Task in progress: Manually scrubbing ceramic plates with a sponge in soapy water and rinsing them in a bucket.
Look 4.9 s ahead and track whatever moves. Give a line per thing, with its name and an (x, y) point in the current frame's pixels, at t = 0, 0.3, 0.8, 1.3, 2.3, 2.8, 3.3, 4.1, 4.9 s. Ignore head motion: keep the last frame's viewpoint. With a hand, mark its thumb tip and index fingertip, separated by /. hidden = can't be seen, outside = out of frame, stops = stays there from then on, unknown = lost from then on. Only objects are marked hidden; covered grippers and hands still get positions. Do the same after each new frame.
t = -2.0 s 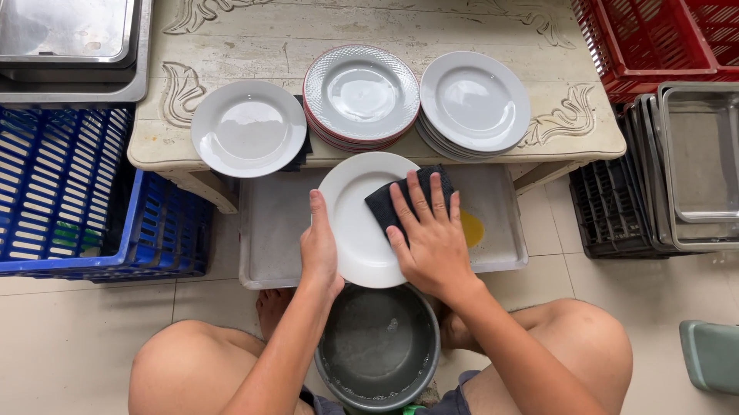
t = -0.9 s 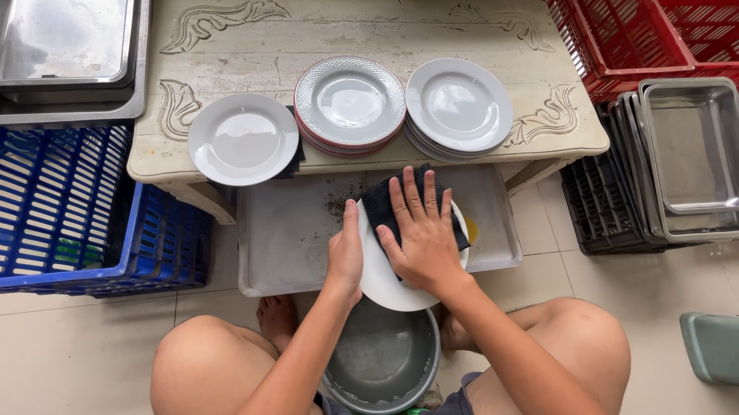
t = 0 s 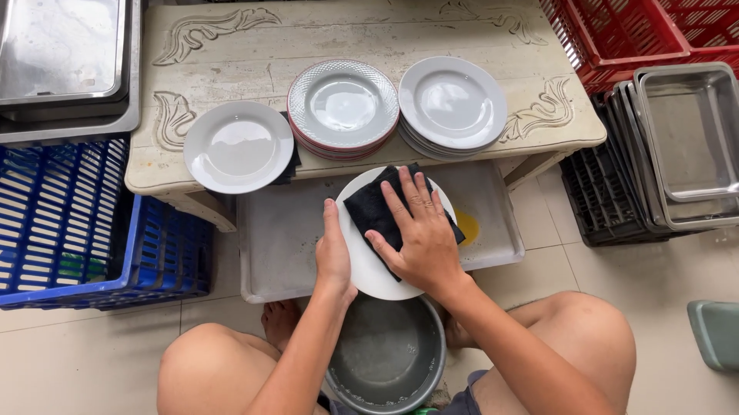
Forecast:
white ceramic plate: (395, 233) (405, 238) (385, 229) (370, 217) (392, 227) (422, 225) (413, 237) (391, 201) (391, 212)
black drying cloth: (395, 216) (391, 223) (403, 201) (381, 244) (392, 265) (495, 203) (432, 191) (404, 230) (390, 222)
left hand: (327, 194)/(361, 219) (337, 199)/(366, 222) (319, 186)/(354, 213) (295, 189)/(332, 207) (321, 200)/(350, 209) (337, 197)/(369, 207) (341, 192)/(379, 225) (308, 199)/(342, 192) (317, 181)/(347, 203)
right hand: (369, 233)/(385, 182) (360, 249)/(365, 197) (380, 230)/(393, 178) (352, 282)/(352, 229) (383, 278)/(365, 254) (490, 183)/(478, 193) (429, 214)/(437, 168) (382, 294)/(368, 248) (355, 282)/(354, 221)

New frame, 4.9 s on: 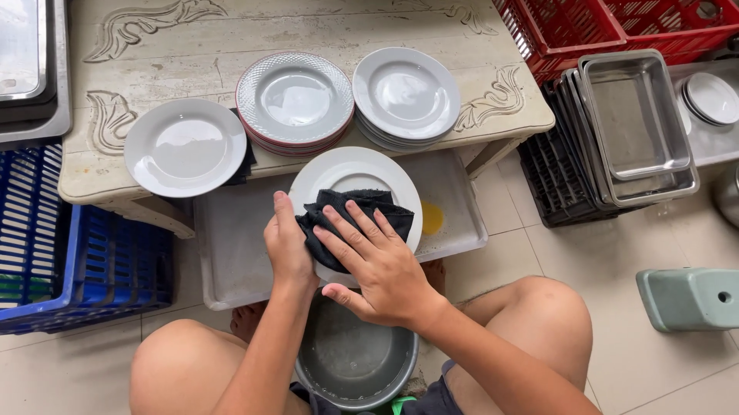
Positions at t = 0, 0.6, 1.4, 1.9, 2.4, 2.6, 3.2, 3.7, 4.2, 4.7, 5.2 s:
white ceramic plate: (354, 214) (364, 223) (378, 249) (342, 201) (377, 220) (390, 217) (402, 235) (413, 134) (410, 101) (413, 88) (422, 83)
black drying cloth: (352, 227) (360, 214) (379, 190) (363, 225) (422, 181) (434, 181) (468, 249) (473, 164) (462, 125) (464, 118) (457, 133)
left hand: (273, 189)/(308, 209) (287, 196)/(322, 212) (319, 197)/(351, 229) (254, 193)/(296, 198) (294, 197)/(327, 207) (314, 204)/(335, 209) (348, 234)/(354, 213) (389, 161)/(362, 118) (398, 107)/(363, 88) (408, 89)/(370, 84) (408, 81)/(372, 85)
right hand: (320, 293)/(314, 229) (339, 252)/(326, 209) (372, 212)/(362, 174) (345, 268)/(338, 225) (432, 186)/(423, 182) (445, 186)/(435, 188) (488, 264)/(479, 231) (488, 146)/(473, 147) (465, 114)/(467, 114) (467, 98)/(467, 110) (460, 114)/(461, 122)

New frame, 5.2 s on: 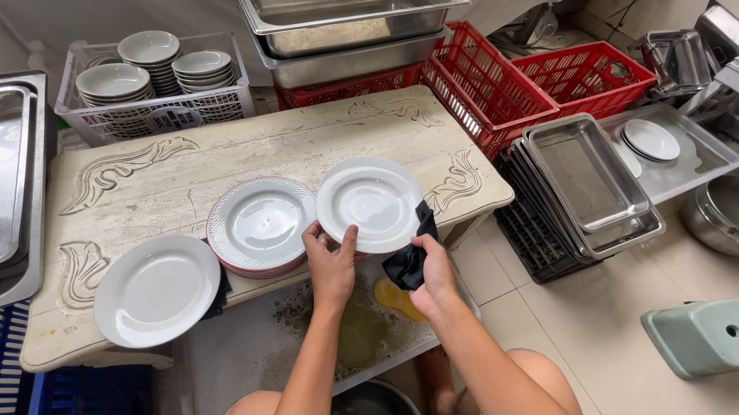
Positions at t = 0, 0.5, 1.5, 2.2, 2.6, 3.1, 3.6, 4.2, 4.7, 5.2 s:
black drying cloth: (412, 251) (410, 247) (356, 279) (301, 341) (293, 352) (270, 361) (279, 384) (319, 362) (328, 357) (337, 346)
left hand: (353, 222)/(322, 223) (354, 238)/(322, 223) (318, 278)/(319, 275) (245, 303)/(241, 312) (251, 317)/(242, 338) (199, 315)/(192, 326) (285, 373)/(300, 352) (312, 366)/(303, 361) (280, 334)/(292, 324) (315, 368)/(315, 316)
right hand: (410, 236)/(415, 238) (401, 233)/(410, 235) (376, 267)/(351, 260) (301, 343)/(327, 281) (317, 384)/(313, 331) (384, 313)/(367, 310) (308, 387)/(301, 329) (339, 325)/(335, 318) (345, 315)/(359, 309) (341, 316)/(358, 292)

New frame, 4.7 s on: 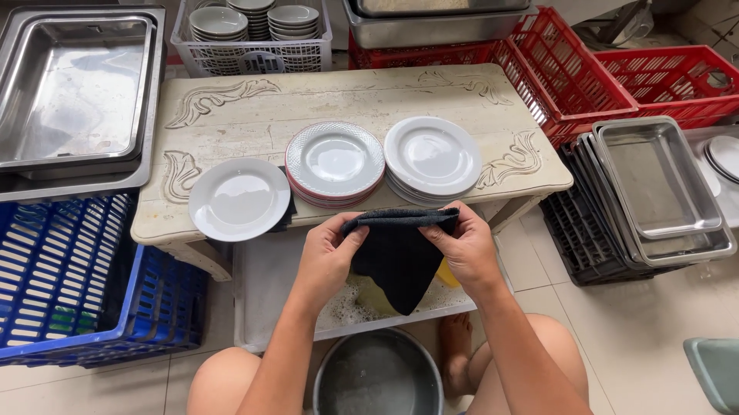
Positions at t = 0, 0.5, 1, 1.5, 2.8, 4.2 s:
black drying cloth: (398, 254) (406, 248) (402, 258) (392, 235) (391, 273) (328, 181)
left hand: (364, 226)/(374, 222) (387, 259)/(392, 220) (375, 225)/(378, 227) (354, 212)/(369, 211) (336, 214)/(339, 232) (301, 183)/(290, 171)
right hand: (418, 224)/(429, 222) (414, 224)/(431, 208) (417, 219)/(435, 205) (420, 226)/(429, 200) (423, 264)/(395, 243) (354, 178)/(367, 142)

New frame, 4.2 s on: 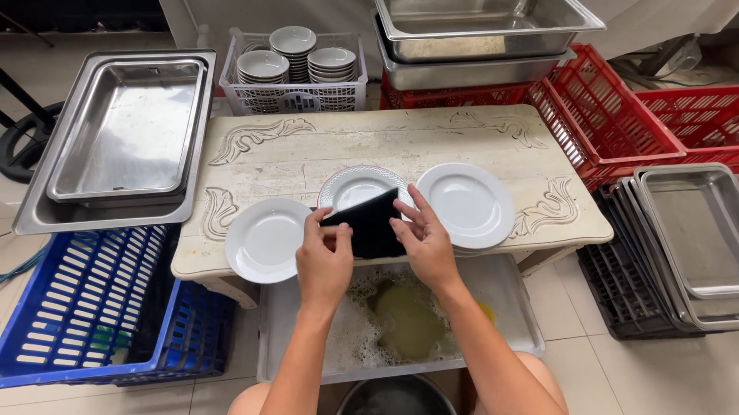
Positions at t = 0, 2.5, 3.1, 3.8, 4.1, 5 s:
black drying cloth: (368, 225) (372, 214) (369, 211) (360, 210) (364, 212) (371, 208)
left hand: (343, 227)/(332, 213) (414, 227)/(390, 216) (409, 216)/(382, 210) (399, 225)/(372, 206) (410, 226)/(384, 205) (421, 242)/(399, 212)

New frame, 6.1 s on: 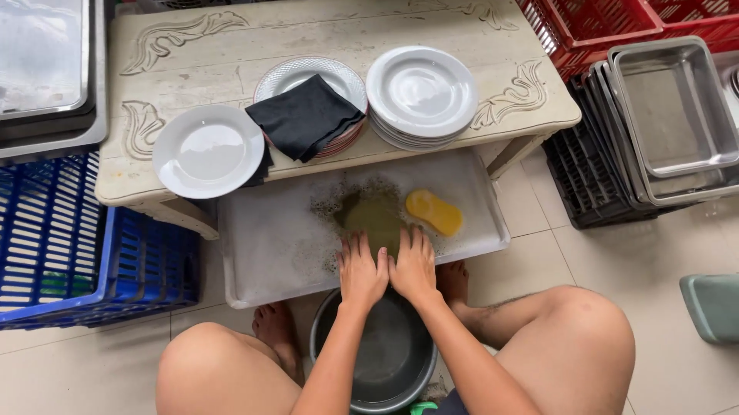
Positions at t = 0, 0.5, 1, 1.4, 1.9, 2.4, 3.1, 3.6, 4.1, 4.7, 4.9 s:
yellow sponge: (433, 211) (433, 211) (390, 225) (380, 230) (374, 236) (371, 238) (365, 234) (370, 230) (373, 234) (331, 249) (346, 245)
small white plate: hidden hidden hidden hidden hidden hidden hidden hidden (311, 219) (339, 240) (337, 240)
left hand: (385, 250)/(365, 233) (388, 244)/(370, 226) (372, 246)/(354, 227) (355, 256)/(338, 237) (353, 260)/(339, 247) (353, 271)/(337, 257) (339, 262)/(338, 264) (346, 253)/(329, 236) (309, 224)/(307, 225) (295, 233)/(318, 241) (287, 234)/(310, 241)
right hand: (389, 257)/(402, 227) (398, 250)/(411, 214) (390, 244)/(395, 222) (376, 252)/(388, 228) (369, 257)/(382, 233) (366, 260)/(380, 234) (360, 255)/(373, 228) (364, 253)/(375, 222) (373, 241)/(382, 222) (332, 281)/(328, 241) (349, 275)/(347, 239)

